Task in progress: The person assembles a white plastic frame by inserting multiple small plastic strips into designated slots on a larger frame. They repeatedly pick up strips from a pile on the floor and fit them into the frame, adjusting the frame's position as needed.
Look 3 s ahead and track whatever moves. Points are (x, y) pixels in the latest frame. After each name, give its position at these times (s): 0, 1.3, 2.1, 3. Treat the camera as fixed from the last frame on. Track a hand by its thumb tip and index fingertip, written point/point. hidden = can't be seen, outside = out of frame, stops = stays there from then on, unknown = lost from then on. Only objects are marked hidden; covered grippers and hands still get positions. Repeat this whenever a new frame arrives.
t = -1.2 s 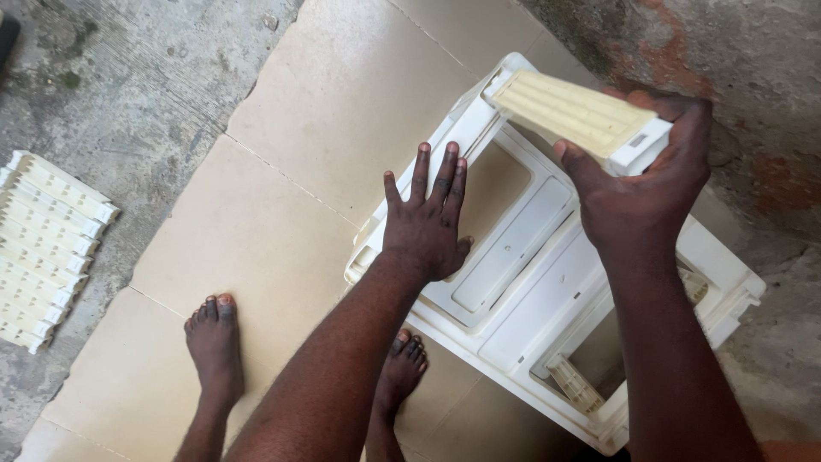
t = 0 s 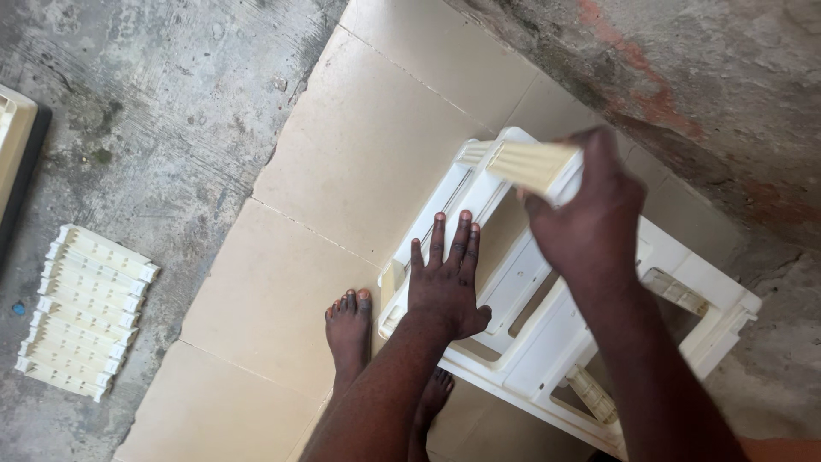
left hand: (486, 313)/(473, 225) (476, 311)/(475, 223) (331, 414)/(301, 360) (119, 417)/(67, 394)
right hand: (523, 187)/(567, 146) (494, 330)/(559, 280) (428, 334)/(441, 290) (178, 297)/(176, 284)

